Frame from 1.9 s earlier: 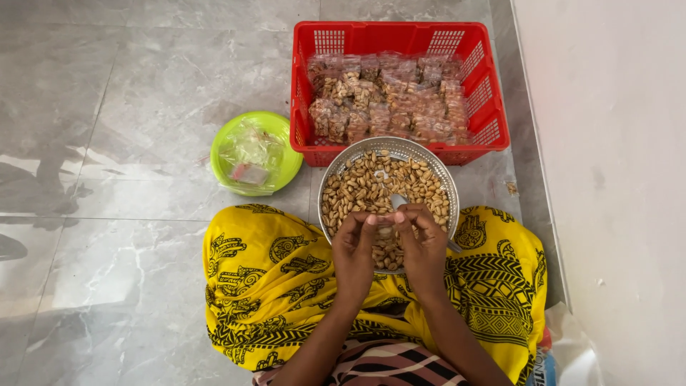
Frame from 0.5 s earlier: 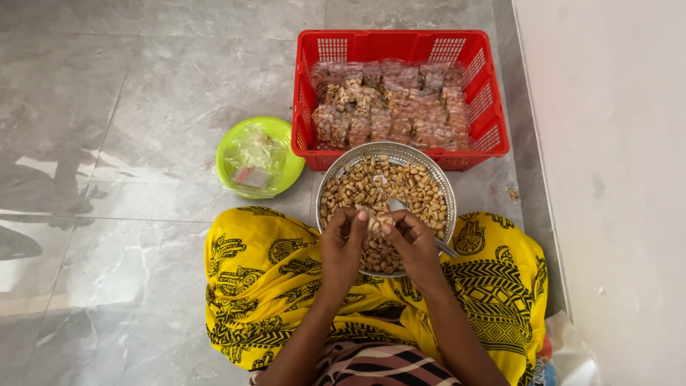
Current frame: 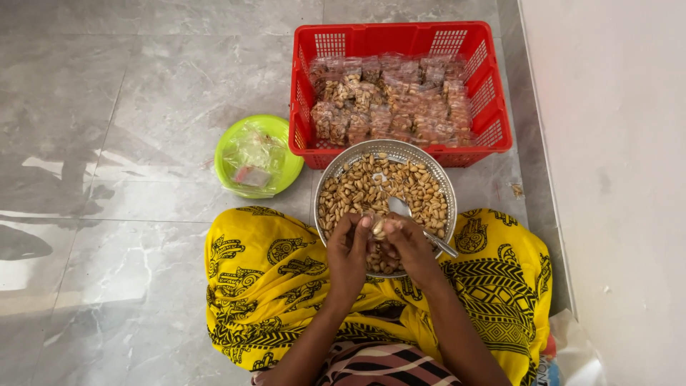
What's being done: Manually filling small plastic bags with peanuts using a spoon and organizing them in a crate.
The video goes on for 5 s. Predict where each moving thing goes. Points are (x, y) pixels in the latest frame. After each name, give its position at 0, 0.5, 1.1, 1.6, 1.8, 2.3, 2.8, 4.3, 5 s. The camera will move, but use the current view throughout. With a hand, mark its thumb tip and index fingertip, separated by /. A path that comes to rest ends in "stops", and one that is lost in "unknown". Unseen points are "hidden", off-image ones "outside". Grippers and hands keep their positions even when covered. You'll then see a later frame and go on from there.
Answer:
small clear plastic bag of peanuts: (378, 227) (392, 227) (382, 230) (381, 232) (386, 229) (380, 231) (378, 230) (387, 232) (398, 232)
left hand: (362, 219)/(372, 232) (372, 223)/(382, 238) (365, 221)/(375, 238) (361, 221)/(371, 237) (361, 220)/(372, 236) (359, 220)/(369, 236) (354, 220)/(363, 236) (368, 222)/(379, 243) (378, 228)/(377, 250)
right hand: (389, 219)/(384, 235) (378, 221)/(377, 233) (392, 217)/(399, 252) (397, 215)/(396, 249) (380, 230)/(397, 257) (396, 220)/(399, 252) (386, 230)/(378, 221) (405, 221)/(395, 248) (386, 237)/(381, 218)

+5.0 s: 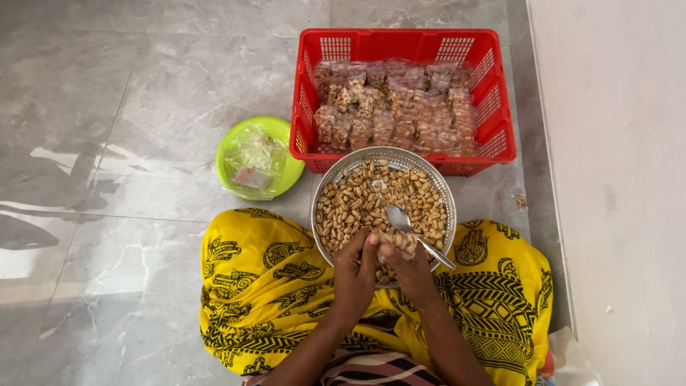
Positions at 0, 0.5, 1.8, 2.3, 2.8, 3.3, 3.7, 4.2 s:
small clear plastic bag of peanuts: (397, 242) (389, 246) (380, 238) (380, 244) (382, 250) (384, 248) (390, 243) (387, 239)
left hand: (376, 237)/(374, 260) (372, 232)/(377, 261) (347, 221)/(363, 252) (366, 235)/(370, 250) (360, 234)/(368, 264) (362, 236)/(370, 266) (359, 233)/(370, 262) (360, 233)/(363, 255)
right hand: (384, 246)/(380, 227) (402, 226)/(389, 258) (396, 238)/(388, 227) (401, 230)/(389, 222) (375, 243)/(377, 257) (405, 227)/(393, 256) (438, 225)/(392, 241) (367, 246)/(363, 247)

